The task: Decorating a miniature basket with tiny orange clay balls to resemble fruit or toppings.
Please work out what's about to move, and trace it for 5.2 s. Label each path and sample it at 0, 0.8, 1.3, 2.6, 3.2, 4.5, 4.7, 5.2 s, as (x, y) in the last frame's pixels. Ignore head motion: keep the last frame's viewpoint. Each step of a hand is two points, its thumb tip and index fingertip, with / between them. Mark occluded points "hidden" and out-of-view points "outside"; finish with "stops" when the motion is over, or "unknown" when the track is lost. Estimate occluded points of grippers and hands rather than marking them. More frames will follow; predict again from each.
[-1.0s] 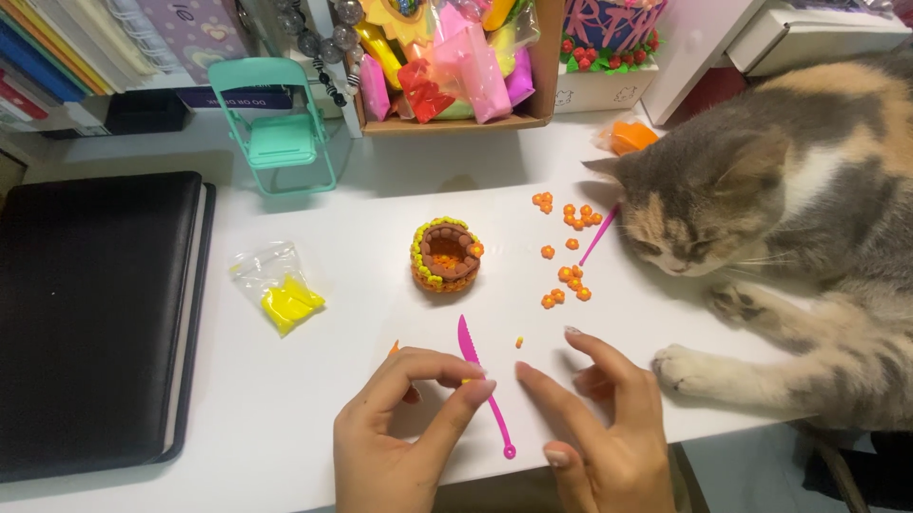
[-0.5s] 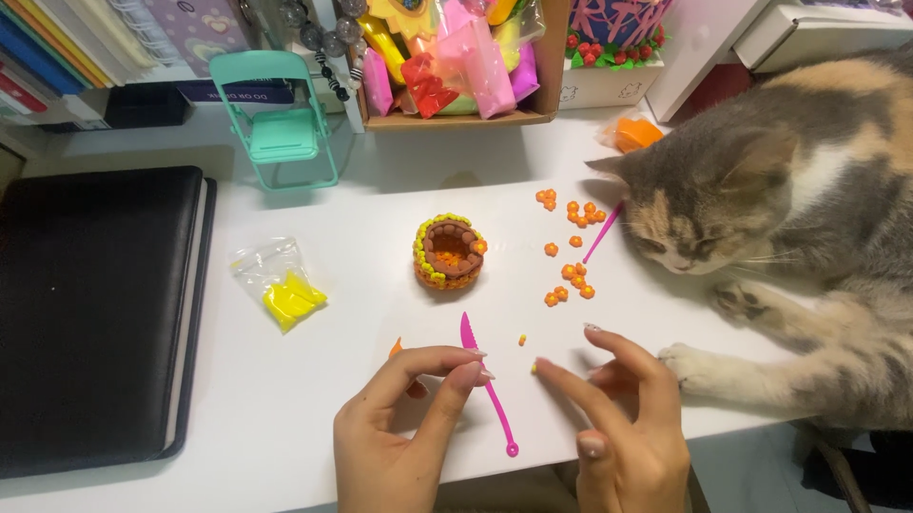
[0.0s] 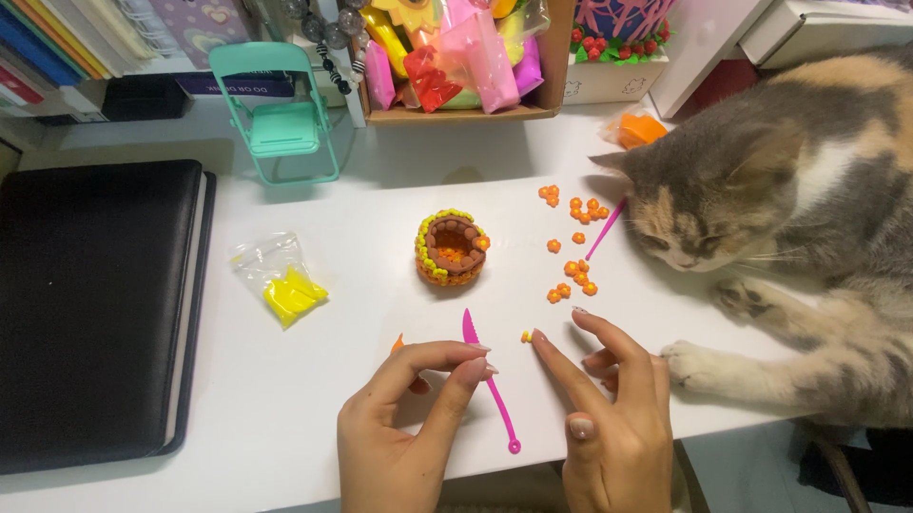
small yellow clay lump: hidden hidden (488, 357) hidden hidden (488, 414) (487, 422) (482, 391)
left hand: (481, 365)/(481, 360) (482, 366)/(482, 361) (479, 364)/(486, 348) (508, 396)/(509, 395) (500, 399)/(506, 413) (516, 422)/(504, 414) (522, 430)/(494, 420) (496, 398)/(503, 371)
right hand: (585, 419)/(540, 338) (543, 350)/(530, 344) (556, 351)/(540, 334) (510, 391)/(509, 378) (519, 404)/(523, 394) (531, 408)/(527, 390) (532, 416)/(526, 397) (545, 398)/(548, 383)

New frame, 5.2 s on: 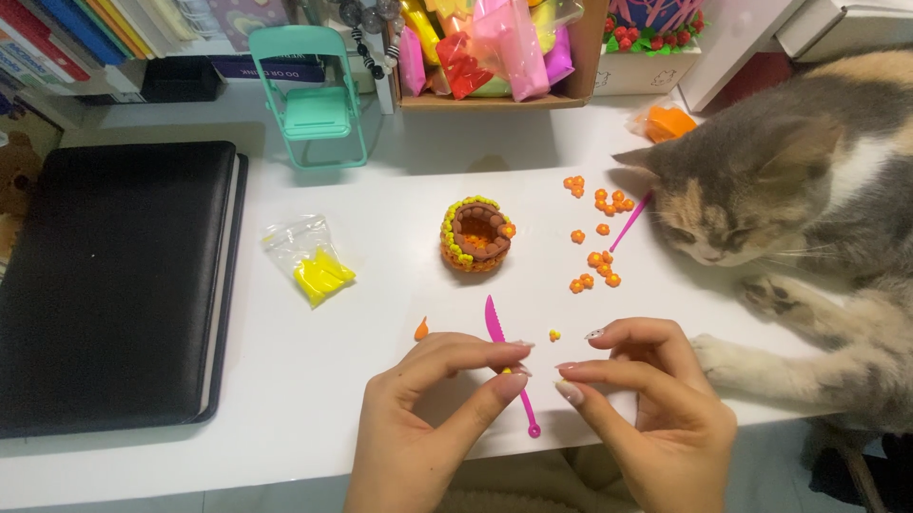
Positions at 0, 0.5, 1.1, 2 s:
left hand: (521, 379)/(527, 353) (521, 372)/(520, 352) (500, 353)/(492, 355) (511, 354)/(506, 350)
right hand: (566, 383)/(571, 368) (606, 367)/(566, 355) (592, 474)/(560, 373) (587, 470)/(556, 371)

